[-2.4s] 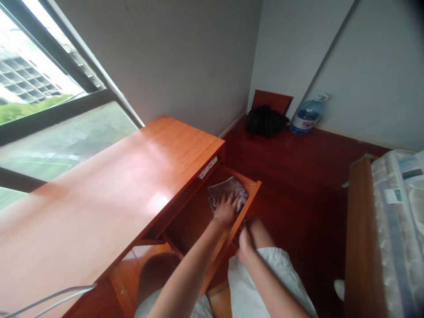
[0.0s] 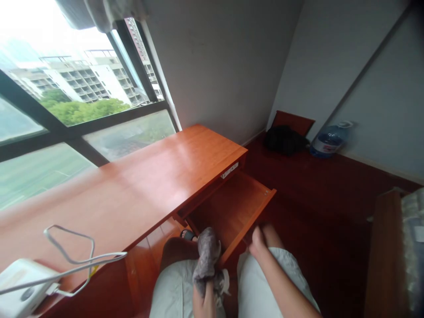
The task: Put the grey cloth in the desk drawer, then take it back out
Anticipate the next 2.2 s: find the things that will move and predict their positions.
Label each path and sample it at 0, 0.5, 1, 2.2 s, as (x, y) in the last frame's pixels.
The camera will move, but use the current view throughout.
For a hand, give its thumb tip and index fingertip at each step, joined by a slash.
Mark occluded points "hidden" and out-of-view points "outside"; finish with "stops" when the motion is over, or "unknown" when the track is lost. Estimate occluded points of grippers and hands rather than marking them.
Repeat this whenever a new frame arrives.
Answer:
grey cloth: (207, 256) (224, 259) (244, 262) (222, 245)

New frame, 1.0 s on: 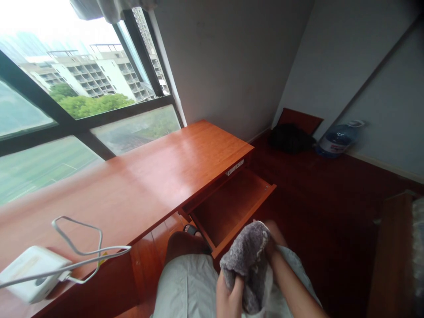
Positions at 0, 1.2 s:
grey cloth: (248, 258) (226, 241)
left hand: (239, 270)/(238, 264) (214, 261)/(214, 253)
right hand: (258, 220)/(257, 223) (219, 268)/(210, 244)

